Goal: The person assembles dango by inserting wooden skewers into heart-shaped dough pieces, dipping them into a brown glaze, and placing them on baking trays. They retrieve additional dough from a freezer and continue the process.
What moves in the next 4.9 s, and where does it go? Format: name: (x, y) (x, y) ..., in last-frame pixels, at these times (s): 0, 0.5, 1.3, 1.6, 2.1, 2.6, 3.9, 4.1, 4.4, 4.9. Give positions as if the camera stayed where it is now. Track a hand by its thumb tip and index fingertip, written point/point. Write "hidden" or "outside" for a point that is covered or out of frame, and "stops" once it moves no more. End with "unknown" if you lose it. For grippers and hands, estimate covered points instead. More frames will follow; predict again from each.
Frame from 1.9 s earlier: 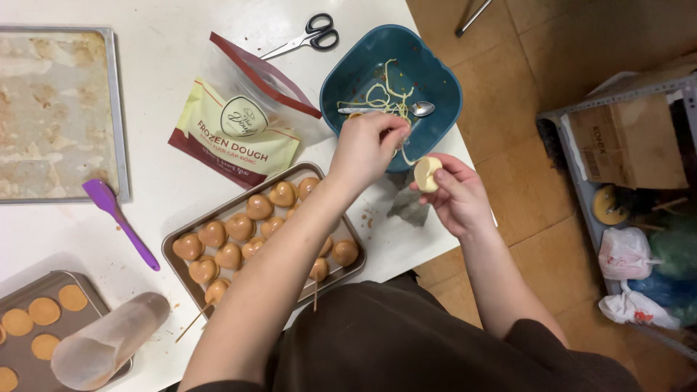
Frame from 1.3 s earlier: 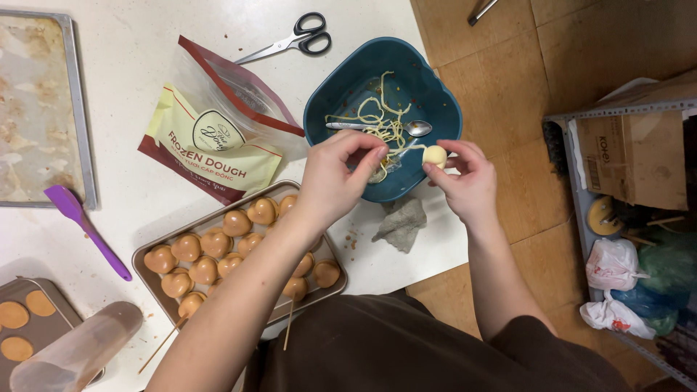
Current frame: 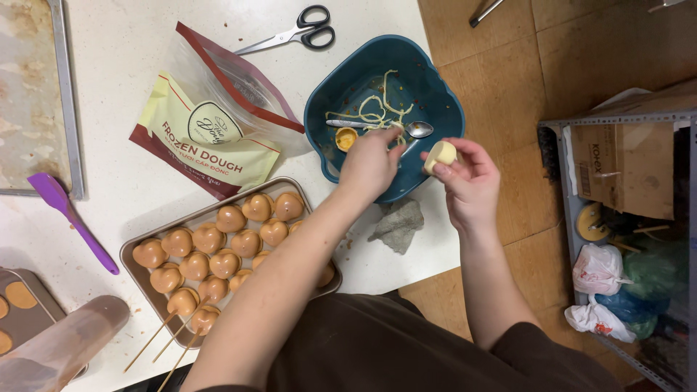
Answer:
heart-shaped dough piece: (440, 157) (445, 163) (446, 170) outside (37, 339) (42, 306) stops
glazed heart on a biscuit: hidden hidden hidden (270, 245) (270, 245) (270, 245) (270, 245) (270, 245) (270, 245) (267, 316)
wooden skewer: hidden hidden hidden hidden hidden hidden (275, 255) (286, 254) (284, 265) (270, 386)
left hand: (406, 141)/(402, 126) (440, 161)/(434, 158) (279, 230)/(255, 201) outside outside (21, 353)/(30, 345) (118, 359)/(125, 349) (122, 353)/(127, 346) (149, 352)/(154, 345) (217, 304)/(267, 296)
right hand: (437, 166)/(449, 143) (454, 169)/(453, 151) (466, 177)/(460, 144) outside/(252, 370) (62, 329)/(77, 307) (128, 387)/(142, 374) (283, 261)/(302, 264) (293, 256)/(313, 261) (292, 275)/(314, 280) outside

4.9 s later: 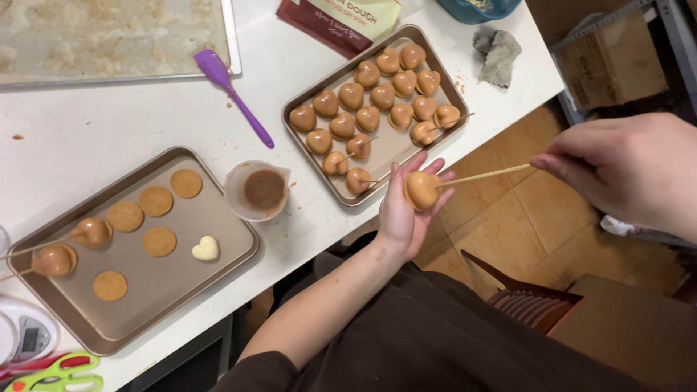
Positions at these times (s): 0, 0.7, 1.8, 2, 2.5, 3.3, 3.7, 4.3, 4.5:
glazed heart on a biscuit: (421, 191) (418, 188) (415, 184) (407, 188) (416, 177) (416, 149) (426, 124) stops
wooden skewer: (490, 174) (488, 173) (499, 172) (496, 168) (581, 113) (586, 32) (614, 85) (253, 273) (238, 268)
left hand: (389, 168)/(424, 156) (396, 164)/(431, 156) (392, 160)/(425, 150) (386, 163)/(413, 163) (390, 167)/(414, 162) (405, 151)/(393, 163) (466, 200)/(458, 181) (260, 331)/(254, 317) (251, 335)/(245, 328)
right hand: (535, 167)/(558, 168) (529, 170)/(553, 167) (528, 171)/(549, 168) (556, 169)/(583, 182) (667, 87)/(668, 113) outside outside/(680, 4) (300, 266)/(308, 267) (274, 277)/(293, 270)

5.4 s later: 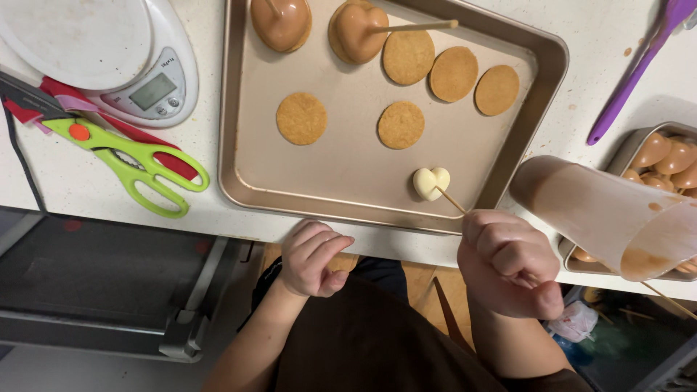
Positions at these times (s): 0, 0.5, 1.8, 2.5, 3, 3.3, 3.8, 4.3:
heart-shaped dough piece: (431, 183) (439, 187) (558, 193) (589, 195) (617, 196) (582, 196) (536, 166) (552, 185)
wooden skewer: (457, 205) (456, 203) (655, 230) outside outside outside hidden hidden
left hand: (349, 271)/(348, 238) (352, 273)/(352, 242) (252, 189)/(254, 176) (283, 224)/(297, 204) (334, 249)/(347, 228) (331, 265)/(345, 245) (321, 253)/(335, 239) (315, 218)/(332, 208)
right hand: (549, 288)/(512, 272) (540, 274)/(508, 260) (662, 241)/(651, 231) (612, 226)/(604, 209) outside outside (615, 205)/(611, 201) (565, 220)/(555, 206)

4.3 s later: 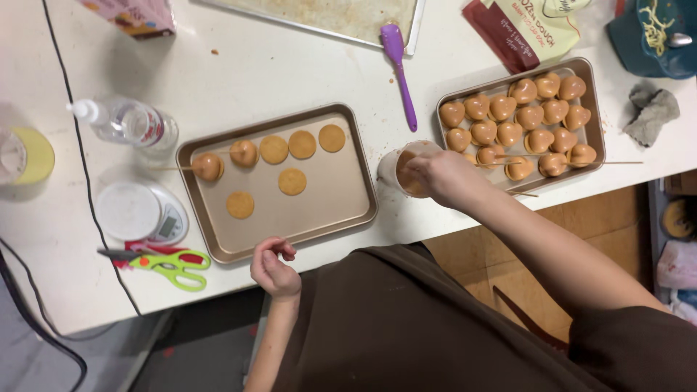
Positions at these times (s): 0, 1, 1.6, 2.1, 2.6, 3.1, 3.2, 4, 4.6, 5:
heart-shaped dough piece: (408, 160) (425, 179) (414, 178) (406, 178) (418, 177) (419, 179) (417, 177) (419, 195) (413, 208) (435, 203)
wooden skewer: hidden (468, 168) (437, 175) (417, 179) (461, 172) (468, 180) (465, 176) (465, 175) (459, 178) (512, 175)
plastic cup of glaze: (407, 170) (407, 170) (407, 170) (407, 170) (407, 170) (407, 170) (407, 170) (420, 184) stops
left hand: (265, 251)/(281, 241) (266, 234)/(282, 228) (265, 229)/(281, 225) (264, 228)/(279, 224) (268, 228)/(284, 223) (269, 226)/(285, 222) (270, 226)/(287, 221) (411, 212)/(395, 150) (412, 203)/(392, 150) (410, 215)/(394, 152)
right hand: (416, 176)/(409, 171) (484, 159)/(479, 164) (417, 193)/(412, 191) (424, 184)/(426, 183) (479, 165)/(474, 172) (491, 169)/(476, 181) (484, 169)/(474, 181) (485, 148)/(475, 167) (481, 146)/(472, 172) (547, 149)/(528, 167)

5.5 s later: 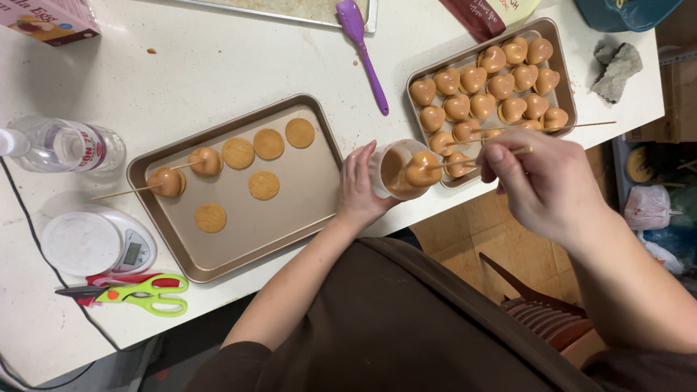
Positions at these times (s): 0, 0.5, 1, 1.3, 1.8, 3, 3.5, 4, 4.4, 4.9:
heart-shaped dough piece: (423, 169) (427, 170) (417, 169) (421, 172) (421, 175) (440, 173) (419, 172) (444, 181) (446, 185) (430, 173)
wooden skewer: (474, 161) (465, 165) (449, 165) (445, 176) (442, 176) (508, 165) (451, 169) (468, 178) (515, 182) (453, 166)
right hand: (490, 148)/(488, 164) (472, 160)/(477, 160) (457, 167)/(459, 168) (449, 185)/(460, 180) (435, 184)/(448, 178) (534, 148)/(528, 171) (455, 171)/(463, 171) (471, 183)/(480, 179) (537, 176)/(533, 181) (448, 167)/(459, 166)

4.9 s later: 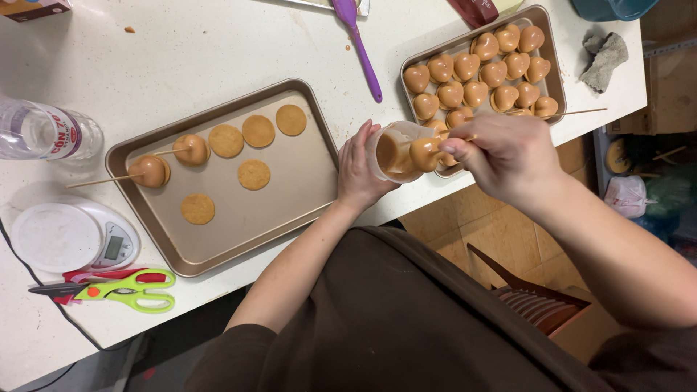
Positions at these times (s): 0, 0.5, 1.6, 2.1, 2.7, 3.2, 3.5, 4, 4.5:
heart-shaped dough piece: (426, 154) (424, 164) (430, 160) (436, 167) (473, 172) (431, 156) (439, 161) (477, 153) (413, 144)
wooden skewer: (449, 146) (446, 151) (467, 152) (461, 162) (511, 174) (473, 148) (467, 157) (549, 143) (481, 97)
left hand: (404, 177)/(368, 122) (407, 176)/(367, 122) (407, 176)/(369, 121) (407, 177)/(369, 120) (404, 176)/(369, 120) (405, 173)/(368, 118) (405, 174)/(369, 118) (404, 176)/(354, 117) (298, 270)/(251, 279)
right hand: (443, 146)/(455, 146) (437, 145)/(446, 146) (471, 136)/(474, 151) (456, 165)/(466, 167) (517, 162)/(522, 175) (482, 130)/(483, 144) (471, 151)/(478, 157) (570, 128)/(562, 146) (505, 71)/(485, 81)

